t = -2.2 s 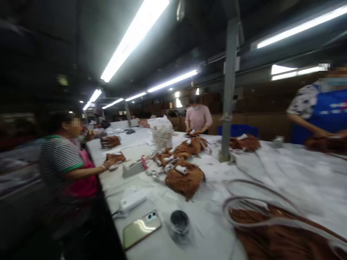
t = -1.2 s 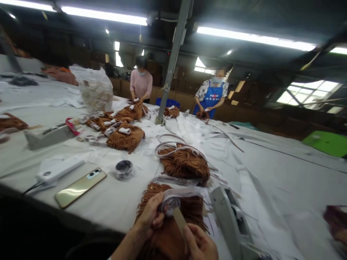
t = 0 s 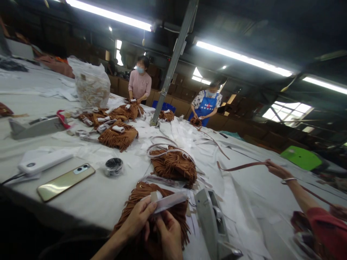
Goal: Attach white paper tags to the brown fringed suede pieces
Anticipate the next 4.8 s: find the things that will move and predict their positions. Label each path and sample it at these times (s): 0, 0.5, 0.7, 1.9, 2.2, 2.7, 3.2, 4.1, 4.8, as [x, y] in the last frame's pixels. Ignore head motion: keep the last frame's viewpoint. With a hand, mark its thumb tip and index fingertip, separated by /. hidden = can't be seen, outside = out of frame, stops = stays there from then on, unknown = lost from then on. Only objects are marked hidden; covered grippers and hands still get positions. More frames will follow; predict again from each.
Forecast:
plastic-wrapped brown strap: [168, 203] [167, 206] [168, 209] [170, 215] [171, 217] [170, 213] [169, 219] [172, 214] [170, 215]
white paper tag: [155, 196] [155, 197] [158, 202] [158, 222] [160, 228] [162, 211] [163, 213] [163, 217] [161, 218]
left hand: [157, 202]/[158, 208] [158, 204]/[159, 208] [162, 209]/[162, 214] [157, 205]/[157, 219] [159, 209]/[155, 224] [163, 222]/[165, 221] unknown
right hand: [155, 214]/[154, 211] [163, 222]/[161, 219] [168, 213]/[165, 212] [158, 226]/[155, 217] [159, 231]/[157, 225] [166, 224]/[162, 218] [169, 216]/[166, 211] [212, 228]/[213, 215] [247, 247]/[239, 251]

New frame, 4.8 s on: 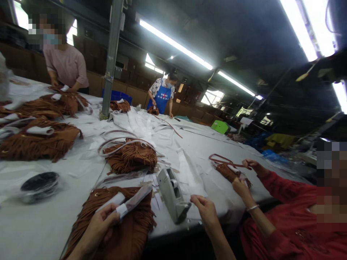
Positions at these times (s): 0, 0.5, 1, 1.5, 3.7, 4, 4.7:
plastic-wrapped brown strap: [132, 203] [132, 204] [133, 205] [132, 211] hidden [150, 190] [138, 203]
plastic-wrapped brown strap: [124, 178] [124, 178] [124, 178] [124, 178] [124, 178] [124, 178] [131, 173]
white paper tag: [122, 211] [121, 213] [123, 213] [131, 216] hidden hidden hidden
left hand: [122, 210]/[121, 212] [122, 211]/[120, 209] [124, 216]/[122, 213] [132, 220]/[132, 218] unknown
right hand: [192, 195]/[189, 200] [189, 209]/[185, 215] [184, 236]/[180, 242] [134, 216]/[130, 227] unknown

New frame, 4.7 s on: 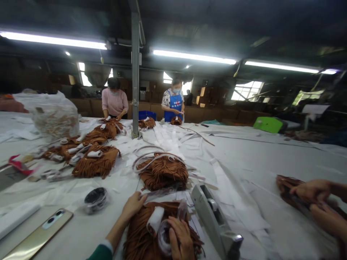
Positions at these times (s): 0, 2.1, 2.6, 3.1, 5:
plastic-wrapped brown strap: [171, 230] hidden hidden [188, 214] [188, 214]
plastic-wrapped brown strap: [161, 192] hidden hidden [168, 212] [161, 217]

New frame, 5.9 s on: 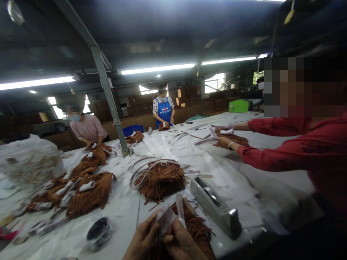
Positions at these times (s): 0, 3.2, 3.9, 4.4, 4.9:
plastic-wrapped brown strap: [165, 220] hidden hidden [164, 222] [160, 215]
right hand: [163, 214]/[163, 218] [290, 61]/[275, 80] unknown

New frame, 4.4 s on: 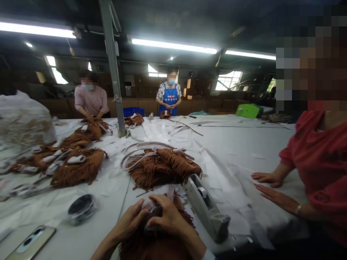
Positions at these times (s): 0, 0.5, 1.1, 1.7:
plastic-wrapped brown strap: [152, 213] [149, 206] [148, 202] [151, 202]
left hand: [148, 207]/[150, 204] [149, 207]/[156, 205] [151, 205]/[154, 207] [149, 200]/[153, 197]
right hand: [146, 226]/[149, 197] [150, 212]/[144, 201] [150, 207]/[142, 203] [150, 204]/[147, 198]

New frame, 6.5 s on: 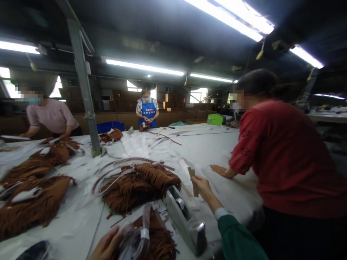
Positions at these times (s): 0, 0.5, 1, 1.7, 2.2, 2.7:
plastic-wrapped brown strap: [126, 235] [112, 222] [113, 220] [115, 221] [119, 220] [122, 219]
white paper tag: [194, 181] [186, 176] [181, 177] [122, 223] [124, 220] [128, 224]
left hand: [122, 239]/[122, 231] [108, 218]/[114, 223] [108, 217]/[113, 224] [112, 220]/[115, 223] [117, 219]/[118, 224] [122, 216]/[118, 225]
right hand: [192, 173]/[191, 176] [185, 178]/[187, 180] [179, 174]/[178, 175] [123, 223]/[124, 236] [122, 225]/[119, 226] [124, 217]/[123, 225]

